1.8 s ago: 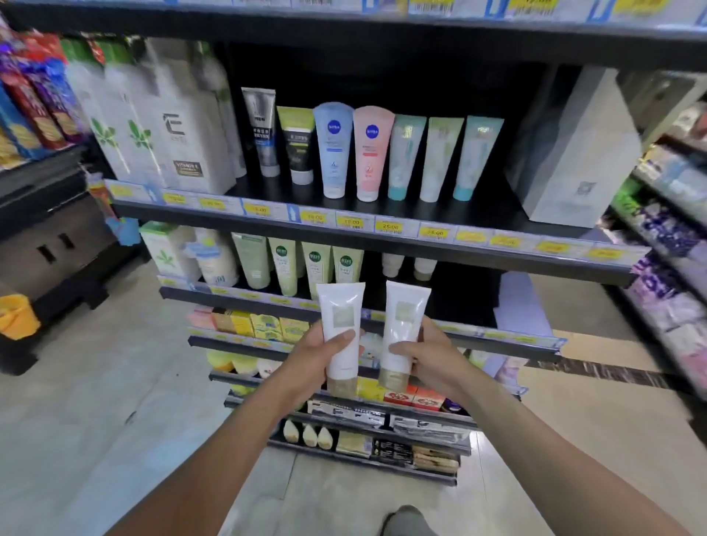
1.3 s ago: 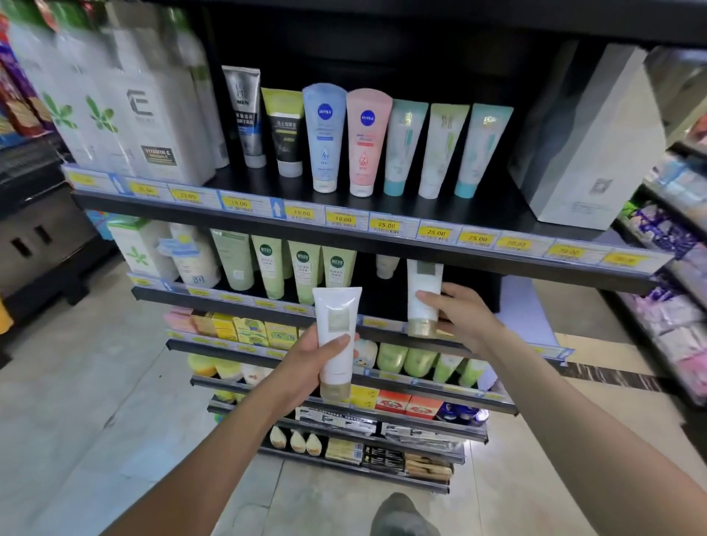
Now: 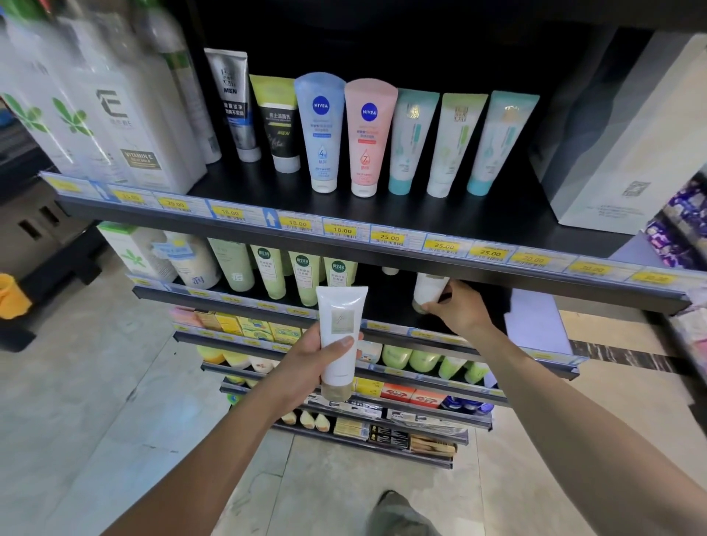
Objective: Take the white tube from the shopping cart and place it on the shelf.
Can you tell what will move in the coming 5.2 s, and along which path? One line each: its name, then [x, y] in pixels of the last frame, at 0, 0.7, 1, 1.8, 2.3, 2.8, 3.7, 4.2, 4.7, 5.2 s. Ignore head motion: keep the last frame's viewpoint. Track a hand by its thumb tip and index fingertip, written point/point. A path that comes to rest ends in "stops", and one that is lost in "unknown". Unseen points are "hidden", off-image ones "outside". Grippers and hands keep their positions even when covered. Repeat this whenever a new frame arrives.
white tube with gold cap: [340, 340] [378, 345] [410, 343] [428, 299] [430, 302] [435, 299] [435, 299] hidden hidden hidden
left hand: [348, 342]/[350, 322] [389, 352]/[390, 325] [418, 354]/[420, 322] [403, 329]/[415, 293] [410, 328]/[411, 287] [404, 354]/[411, 312] outside unknown
right hand: [424, 307]/[436, 289] [406, 354]/[403, 342] [403, 371]/[403, 341] [424, 318]/[427, 295] [427, 317]/[433, 296] [445, 344]/[460, 317] outside unknown

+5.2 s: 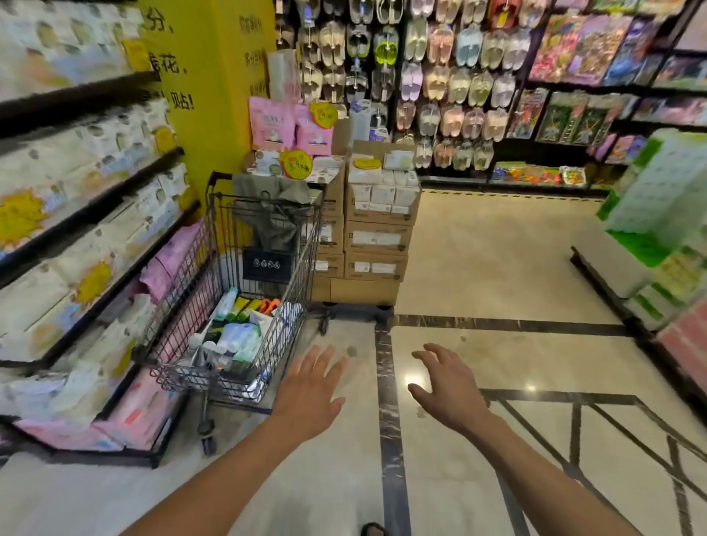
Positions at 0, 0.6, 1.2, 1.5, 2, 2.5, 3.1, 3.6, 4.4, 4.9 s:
white tube with white cap: hidden hidden hidden hidden [252, 302] [258, 307] [258, 310] [228, 279] [144, 305] outside
white tube with white cap: hidden hidden hidden hidden [269, 324] [252, 323] [241, 335] [214, 303] [157, 326] outside
left hand: [343, 402]/[341, 360] [290, 299]/[283, 280] [253, 294]/[237, 286] [260, 307]/[241, 305] [278, 330]/[262, 334] [263, 323]/[249, 330] [250, 328]/[238, 337] [226, 293]/[213, 304] [163, 313]/[135, 326] outside
right hand: [409, 386]/[415, 354] [329, 275]/[326, 261] [265, 255]/[257, 251] [265, 279]/[257, 285] [269, 295]/[259, 296] [266, 302]/[261, 304] [260, 308]/[268, 302] [237, 279]/[237, 280] [152, 293]/[142, 298] [166, 530]/outside

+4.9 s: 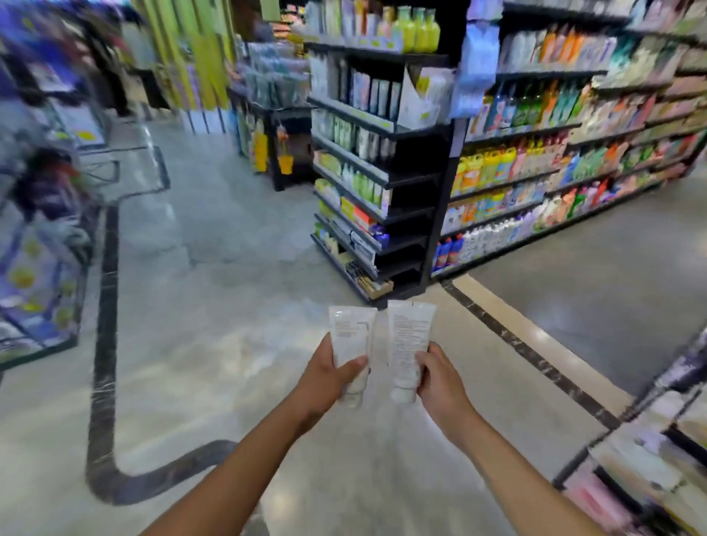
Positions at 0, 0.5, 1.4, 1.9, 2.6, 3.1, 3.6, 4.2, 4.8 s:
white tube with white cap: [409, 349] [286, 270] [231, 173] [257, 150] [309, 135] [344, 136] [358, 142] [359, 142] [362, 146]
white tube with white cap: [351, 351] [241, 283] [197, 177] [231, 147] [287, 128] [313, 129] [317, 130] [322, 130] [324, 129]
left hand: [364, 351]/[357, 328] [252, 286]/[246, 276] [203, 185]/[199, 177] [235, 152]/[233, 147] [287, 134]/[290, 128] [313, 133]/[317, 128] [316, 134]/[321, 130] [321, 135]/[326, 130] [323, 133]/[328, 129]
right hand: [415, 355]/[404, 343] [268, 271]/[285, 264] [225, 176]/[224, 173] [255, 154]/[254, 149] [304, 136]/[308, 133] [340, 136]/[339, 134] [353, 143]/[354, 142] [352, 143]/[357, 142] [346, 150]/[357, 151]

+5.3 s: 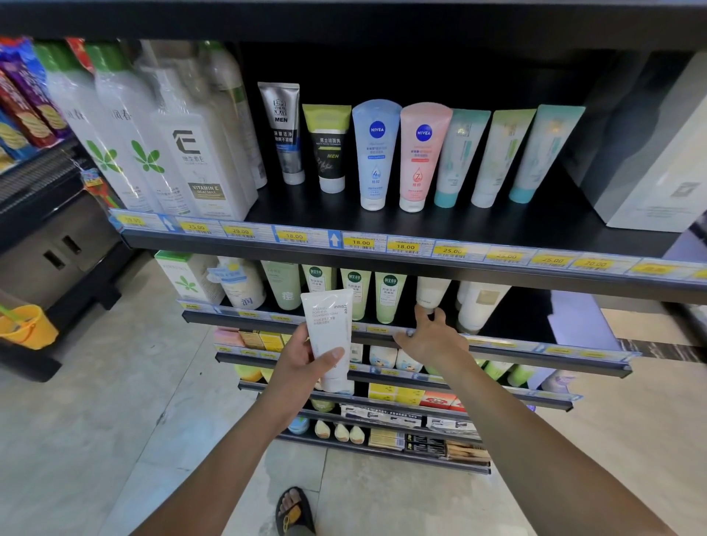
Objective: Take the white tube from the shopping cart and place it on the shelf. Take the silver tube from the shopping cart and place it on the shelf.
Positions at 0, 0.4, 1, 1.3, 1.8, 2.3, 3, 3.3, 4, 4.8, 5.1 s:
white tube with white cap: [329, 337] [346, 334] [421, 329] [435, 311] [433, 303] [436, 304] [439, 302] [439, 302] [439, 302] hidden hidden
left hand: [339, 352]/[332, 320] [353, 345]/[348, 317] [417, 338]/[417, 316] [407, 329]/[415, 308] [415, 336]/[420, 298] [414, 338]/[421, 301] [409, 351]/[413, 312] [400, 379]/[412, 319] outside unknown
right hand: [397, 330]/[419, 303] [402, 341]/[422, 306] [430, 342]/[427, 325] [446, 320]/[442, 306] [439, 321]/[444, 293] [437, 321]/[438, 296] [444, 337]/[455, 312] [462, 362]/[486, 312] unknown

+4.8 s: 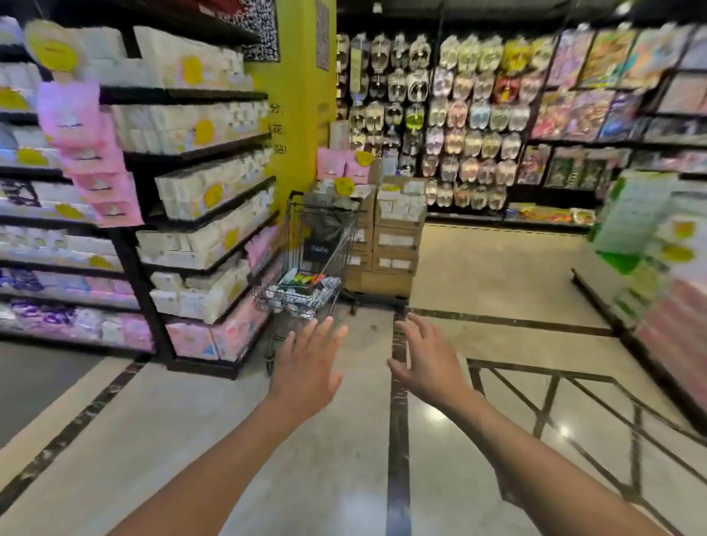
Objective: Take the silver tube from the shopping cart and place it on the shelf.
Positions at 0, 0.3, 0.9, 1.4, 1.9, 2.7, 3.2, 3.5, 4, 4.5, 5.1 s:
left hand: [341, 380]/[340, 331] [385, 314]/[386, 285] [407, 272]/[406, 255] [379, 243]/[377, 228] [345, 231]/[339, 221] [295, 258]/[282, 253] [279, 281]/[265, 280] [272, 293]/[259, 291] [273, 279]/[260, 275] [273, 279]/[259, 284] [276, 281]/[267, 288]
right hand: [387, 360]/[398, 319] [421, 314]/[432, 289] [436, 266]/[444, 252] [406, 233]/[407, 224] [364, 216]/[362, 208] [299, 241]/[289, 238] [291, 264]/[282, 264] [293, 272]/[285, 273] [286, 270]/[279, 273] [271, 290]/[276, 290] [266, 294]/[268, 293]

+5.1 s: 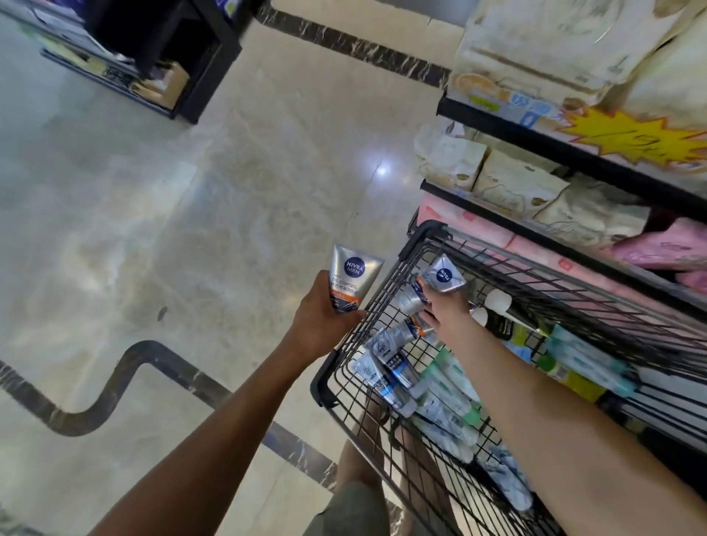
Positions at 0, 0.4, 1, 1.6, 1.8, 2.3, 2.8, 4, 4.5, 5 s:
silver Nivea Men tube: [350, 281] [351, 280] [1, 274] outside outside outside outside outside outside outside
silver Nivea Men tube: [441, 281] [453, 295] [146, 215] outside outside outside outside outside outside outside
left hand: [363, 314]/[343, 283] [373, 321]/[345, 278] [1, 298]/[18, 274] outside outside outside outside outside outside outside
right hand: [421, 286]/[429, 291] [447, 306]/[460, 304] [170, 225]/[154, 217] outside outside outside outside outside outside outside

